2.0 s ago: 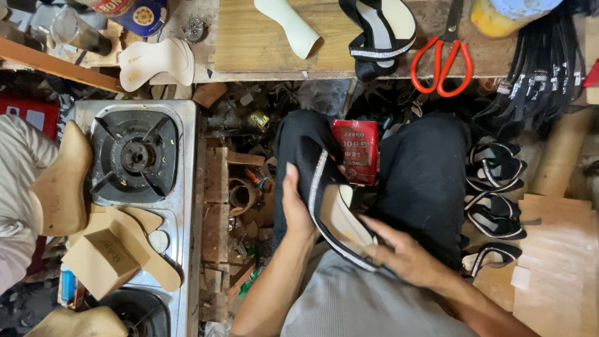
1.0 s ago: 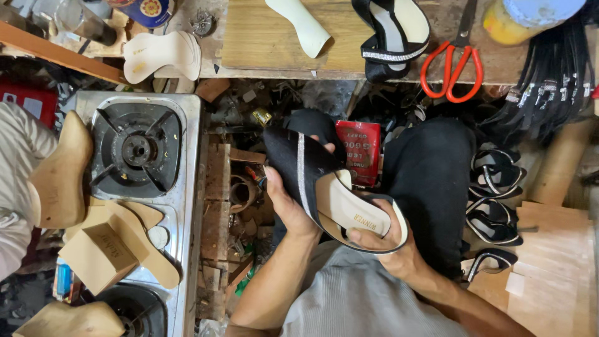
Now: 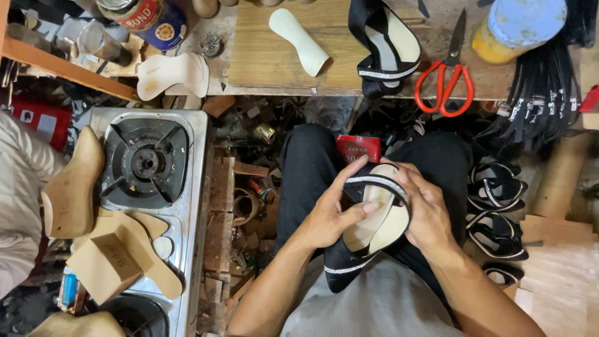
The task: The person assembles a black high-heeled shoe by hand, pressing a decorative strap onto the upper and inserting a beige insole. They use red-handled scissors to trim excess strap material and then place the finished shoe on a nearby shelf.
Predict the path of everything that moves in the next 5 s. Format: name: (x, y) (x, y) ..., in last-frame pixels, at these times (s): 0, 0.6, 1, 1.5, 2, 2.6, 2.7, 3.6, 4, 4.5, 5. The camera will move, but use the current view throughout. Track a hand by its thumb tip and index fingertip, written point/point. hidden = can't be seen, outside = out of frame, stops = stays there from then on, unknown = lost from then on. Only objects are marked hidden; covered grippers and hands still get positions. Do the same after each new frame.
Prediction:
black high-heeled shoe with rhinestone strap and beige insole: (365, 225) (369, 220) (371, 228) (371, 233) (353, 177) (342, 199) (343, 199) (346, 199) (350, 186) (363, 174) (355, 180)
left hand: (373, 210)/(365, 160) (373, 203)/(365, 158) (374, 204)/(370, 165) (375, 207)/(382, 171) (275, 167)/(319, 134) (287, 168)/(330, 151) (289, 165)/(332, 151) (301, 167)/(335, 156) (304, 159)/(337, 146) (322, 164)/(370, 163) (315, 168)/(358, 164)
right hand: (397, 177)/(382, 164) (402, 189)/(392, 169) (414, 190)/(395, 174) (400, 186)/(389, 172) (420, 182)/(399, 170) (370, 235)/(359, 210) (370, 236)/(357, 213) (370, 237)/(354, 222) (378, 225)/(360, 211) (385, 211)/(370, 204) (377, 217)/(369, 204)

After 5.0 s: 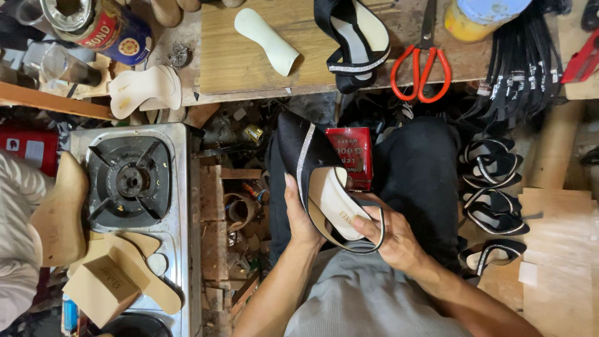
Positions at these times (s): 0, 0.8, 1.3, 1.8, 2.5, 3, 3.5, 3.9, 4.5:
black high-heeled shoe with rhinestone strap and beige insole: (328, 184) (321, 187) (322, 187) (332, 177) (336, 179) (333, 174) (342, 174) (325, 183) (338, 175)
left hand: (284, 177)/(331, 166) (278, 170)/(295, 149) (285, 171)/(299, 155) (297, 161)/(307, 147) (302, 165)/(309, 151) (299, 162)/(306, 147) (303, 166)/(310, 149) (288, 164)/(307, 149) (281, 171)/(303, 153)
right hand: (354, 222)/(346, 206) (357, 214)/(360, 189) (357, 214)/(359, 193) (364, 203)/(365, 183) (367, 206)/(367, 185) (363, 202)/(364, 181) (373, 201)/(368, 184) (357, 212)/(364, 185) (366, 206)/(359, 195)

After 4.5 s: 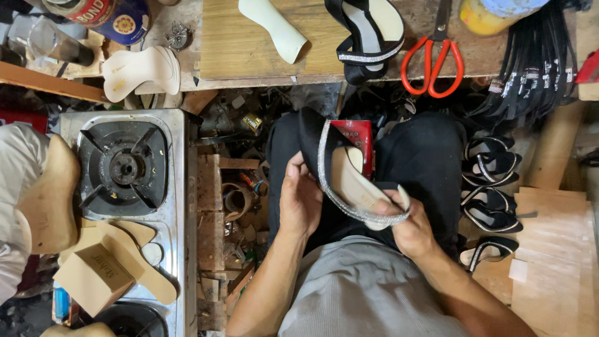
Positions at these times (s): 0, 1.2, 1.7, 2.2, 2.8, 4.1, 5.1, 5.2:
black high-heeled shoe with rhinestone strap and beige insole: (348, 173) (373, 159) (371, 167) (387, 144) (365, 151) (360, 136) (366, 158) (363, 160)
left hand: (290, 167)/(313, 149) (408, 276)/(431, 260) unknown
right hand: (376, 206)/(368, 194) (398, 212)/(387, 201) (391, 206)/(384, 193) (403, 189)/(397, 177) (410, 179)/(424, 143) (445, 143)/(405, 152) (409, 204)/(406, 171) (410, 206)/(402, 174)

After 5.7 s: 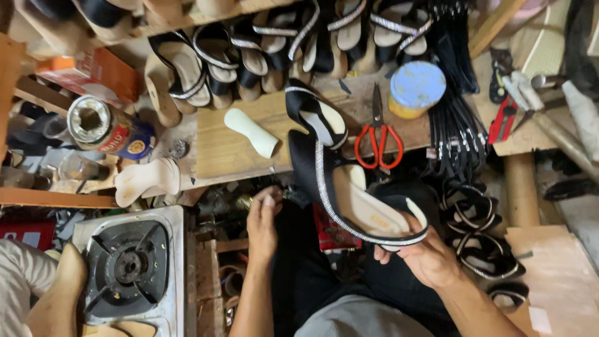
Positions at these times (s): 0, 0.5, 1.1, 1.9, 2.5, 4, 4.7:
black high-heeled shoe with rhinestone strap and beige insole: (354, 195) (420, 89) (484, 103) outside outside hidden hidden
black high-heeled shoe with rhinestone strap and grey footbed: hidden hidden hidden hidden hidden (445, 256) (284, 305)
left hand: (268, 200)/(274, 190) (261, 212)/(263, 208) (257, 216)/(260, 212) (401, 237)/(402, 228) (426, 259)/(431, 251) (365, 238)/(369, 229) (244, 306)/(252, 291)
right hand: (401, 251)/(379, 219) (444, 165)/(418, 141) (479, 184)/(479, 147) (531, 334)/outside (443, 281)/(440, 278) (441, 235)/(447, 233) outside/(276, 316)

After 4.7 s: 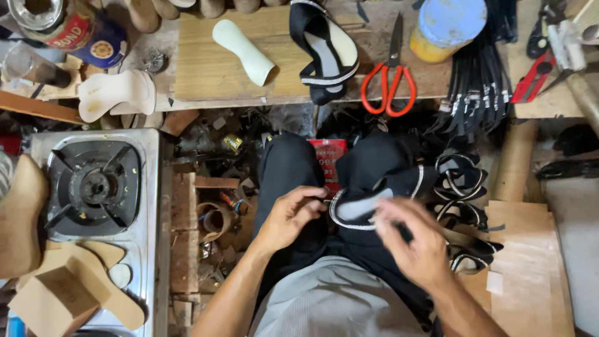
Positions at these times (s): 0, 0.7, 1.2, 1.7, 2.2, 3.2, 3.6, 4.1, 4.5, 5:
black high-heeled shoe with rhinestone strap and grey footbed: (376, 201) (326, 210) (326, 194) (330, 198) stops
stack of beige insoles: (116, 94) (116, 94) (116, 94) (116, 94) (112, 90) (103, 82) (110, 81) (97, 83) (242, 189) (285, 194)
left hand: (319, 206)/(326, 195) (275, 241)/(287, 211) outside outside (128, 299)/(134, 292) (91, 95)/(87, 64) (80, 85)/(81, 58) (93, 92)/(92, 72) (207, 180)/(244, 165) (272, 218)/(278, 205)
right hand: (376, 227)/(375, 207) (351, 218)/(349, 198) (339, 208)/(338, 196) (334, 208)/(333, 198) (340, 234)/(335, 223) (336, 227)/(332, 218) (326, 215)/(322, 209) (333, 221)/(332, 210) (264, 235)/(260, 206) (295, 212)/(296, 193)

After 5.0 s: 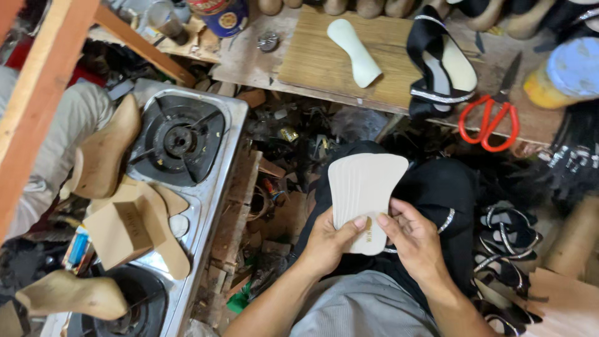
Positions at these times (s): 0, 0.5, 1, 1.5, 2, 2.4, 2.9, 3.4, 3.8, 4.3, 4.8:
stack of beige insoles: (365, 199) (383, 205) (378, 208) (384, 205) (394, 209) (399, 210) (396, 213) (353, 174) (258, 44) (245, 42) (245, 42)
curled cream insole: (354, 52) (354, 52) (354, 52) (354, 52) (354, 52) (354, 52) (354, 52) (354, 52) (354, 52) (358, 49) (399, 208)
left hand: (360, 219)/(366, 208) (359, 215)/(373, 209) (367, 221)/(372, 214) (363, 218)/(371, 212) (357, 217)/(366, 212) (354, 217)/(365, 209) (363, 222)/(372, 213) (354, 185)/(357, 169) (266, 51)/(252, 26) (359, 110)/(368, 86) (381, 203)/(396, 194)
right hand: (381, 220)/(382, 202) (406, 221)/(400, 213) (394, 224)/(391, 212) (402, 220)/(400, 210) (421, 224)/(419, 211) (432, 226)/(430, 214) (421, 230)/(418, 216) (405, 233)/(401, 208) (410, 251)/(401, 235) (398, 247)/(389, 236) (424, 238)/(447, 206)

